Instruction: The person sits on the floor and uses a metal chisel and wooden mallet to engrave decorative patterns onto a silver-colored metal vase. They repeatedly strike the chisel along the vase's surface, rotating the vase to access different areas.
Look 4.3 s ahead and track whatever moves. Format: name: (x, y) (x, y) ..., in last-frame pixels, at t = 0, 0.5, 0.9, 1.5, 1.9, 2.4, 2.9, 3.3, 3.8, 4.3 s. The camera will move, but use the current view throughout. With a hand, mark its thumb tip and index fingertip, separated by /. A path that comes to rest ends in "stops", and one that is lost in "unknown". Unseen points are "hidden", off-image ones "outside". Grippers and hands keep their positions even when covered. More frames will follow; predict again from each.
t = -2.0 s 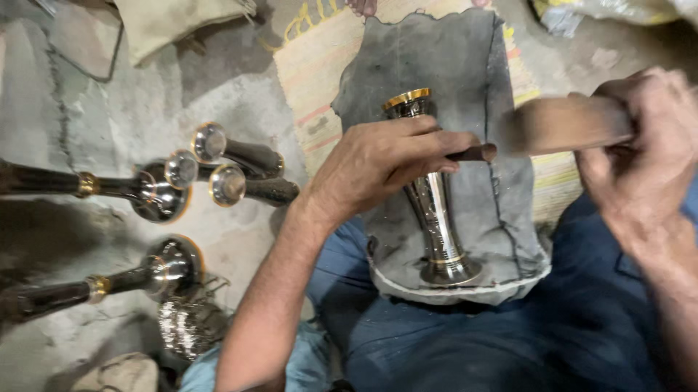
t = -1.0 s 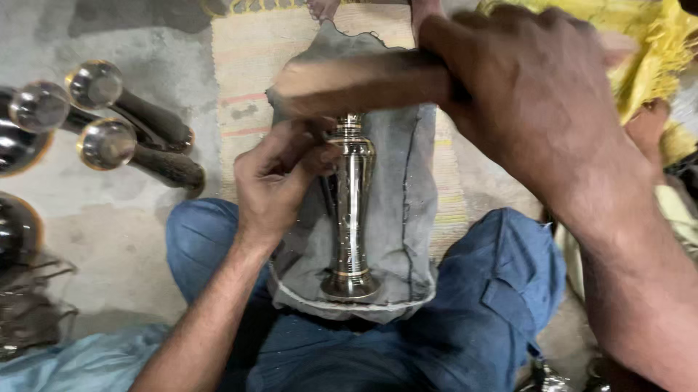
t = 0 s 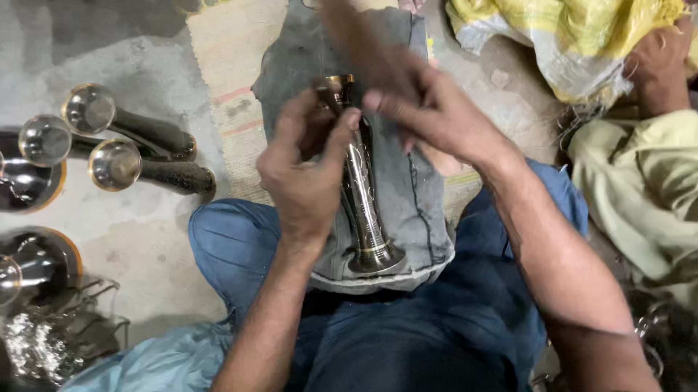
metal chisel: (333, 103) (334, 104) (335, 109) (384, 100) (394, 101) (391, 109) (352, 98) (309, 111) (322, 112) (373, 96)
wooden block mallet: (387, 76) (453, 21) (472, 42) (480, 87) (504, 88) (490, 110) (487, 24) (435, 42) (432, 33) (481, 62)
left hand: (350, 117)/(326, 90) (351, 118)/(320, 95) (364, 115)/(334, 81) (393, 118)/(387, 79) (398, 122)/(406, 79) (392, 126)/(400, 86) (359, 127)/(340, 87) (326, 119)/(301, 100) (346, 120)/(318, 104) (376, 122)/(369, 76)
right hand: (377, 112)/(382, 73) (461, 42)/outside (472, 52)/(476, 2) (467, 103)/(494, 66) (476, 104)/(507, 91) (469, 113)/(492, 101) (472, 66)/(491, 15) (458, 44)/(453, 15) (472, 44)/(460, 10) (477, 97)/(491, 54)

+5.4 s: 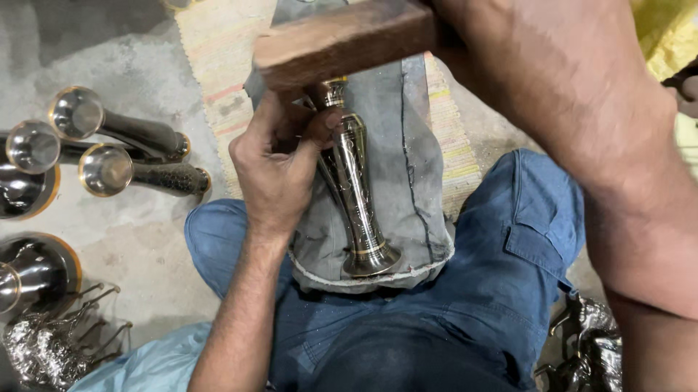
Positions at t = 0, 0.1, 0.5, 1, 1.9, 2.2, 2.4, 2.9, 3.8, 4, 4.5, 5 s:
metal chisel: (321, 100) (317, 99) (258, 110) (327, 103) (352, 96) (369, 91) (379, 94) (398, 117) (335, 93) (330, 96) (318, 113) (342, 100)
wooden block mallet: (409, 27) (399, 39) (363, 78) (381, 83) (459, 34) (471, 72) (471, 86) (495, 124) (474, 98) (451, 39) (403, 37) (473, 46)
left hand: (330, 116)/(310, 84) (333, 119)/(310, 90) (276, 120)/(256, 101) (341, 119)/(315, 92) (366, 115)/(345, 85) (378, 114)/(366, 75) (383, 118)/(379, 74) (400, 136)/(410, 98) (347, 115)/(332, 76) (344, 120)/(325, 78) (340, 125)/(314, 104) (356, 125)/(335, 86)

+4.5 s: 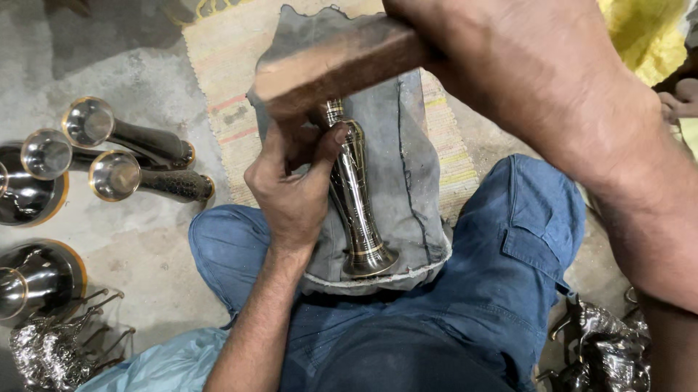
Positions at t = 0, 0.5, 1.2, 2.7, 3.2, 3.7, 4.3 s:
metal chisel: (318, 120) (341, 107) (381, 128) (295, 136) (299, 139) (332, 119) (375, 140)
wooden block mallet: (398, 48) (465, 56) (471, 134) hidden hidden (411, 34) (496, 124)
left hand: (339, 131)/(314, 111) (354, 131)/(334, 94) (380, 150)/(387, 110) (316, 138)/(292, 124) (318, 142)/(291, 129) (347, 141)/(328, 110) (373, 162)/(378, 123)
right hand: (434, 44)/(437, 14) (461, 94)/(475, 55) (458, 143)/(480, 129) unknown

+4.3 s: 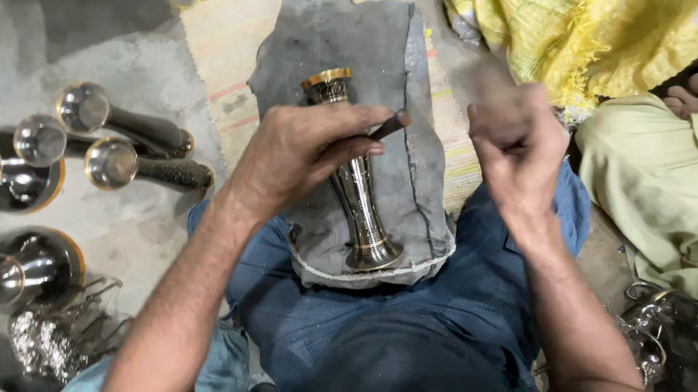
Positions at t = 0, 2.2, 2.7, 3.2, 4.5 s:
metal chisel: (381, 132) (306, 145) (312, 149) (328, 121) (397, 163)
wooden block mallet: (504, 118) hidden hidden (404, 34) (493, 157)
left hand: (378, 154)/(384, 115) (324, 145)/(301, 139) (329, 146)/(301, 146) (351, 141)/(330, 124) (377, 177)/(399, 148)

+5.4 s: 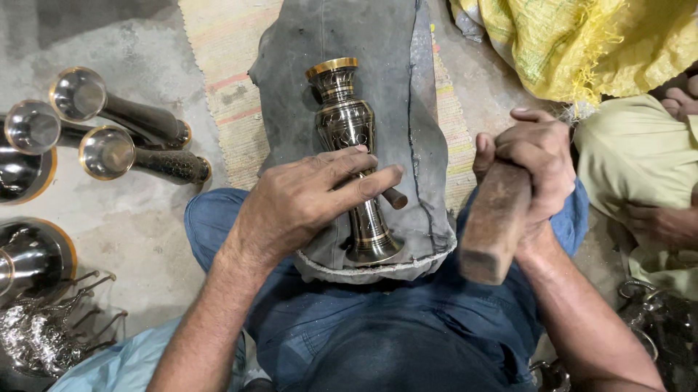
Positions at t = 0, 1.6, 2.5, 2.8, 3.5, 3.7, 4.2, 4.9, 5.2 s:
metal chisel: (384, 189) (332, 129) (366, 114) (372, 123) (382, 123) (388, 132) (402, 161) (386, 215) (363, 159)
wooden block mallet: (505, 196) hidden (478, 55) (490, 95) (484, 114) (489, 139) (534, 166) (485, 213) (468, 223)
left hand: (353, 187)/(391, 171) (353, 141)/(327, 126) (371, 147)/(364, 120) (374, 149)/(368, 105) (382, 147)/(382, 106) (388, 155)/(395, 114) (385, 178)/(408, 147) (355, 204)/(396, 197) (330, 169)/(357, 154)

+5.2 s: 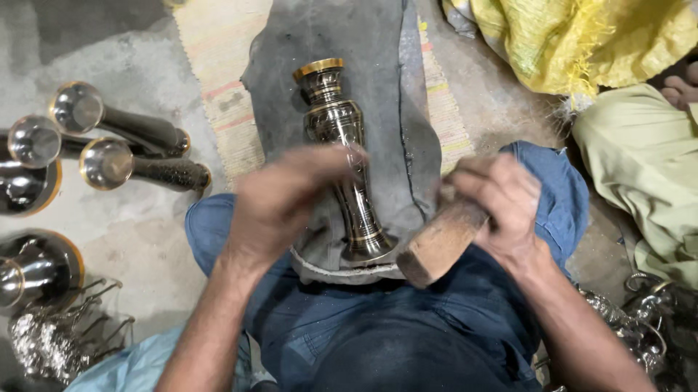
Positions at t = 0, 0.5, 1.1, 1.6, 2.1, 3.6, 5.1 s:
metal chisel: (356, 161) (344, 123) (376, 158) (381, 180) (353, 144) (319, 131) (374, 173)
wooden block mallet: (464, 220) (383, 285) (495, 148) (481, 174) (492, 115) hidden (477, 164)
left hand: (324, 171)/(349, 157) (352, 149)/(344, 112) (360, 177)/(383, 145) (336, 175)/(386, 165) (349, 164)/(356, 133) (342, 152)/(321, 129) (362, 188)/(381, 156)
right hand: (437, 200)/(448, 187) (391, 273)/(367, 259) (469, 143)/(491, 116) (471, 136)/(494, 137) (454, 107)/(482, 94) unknown

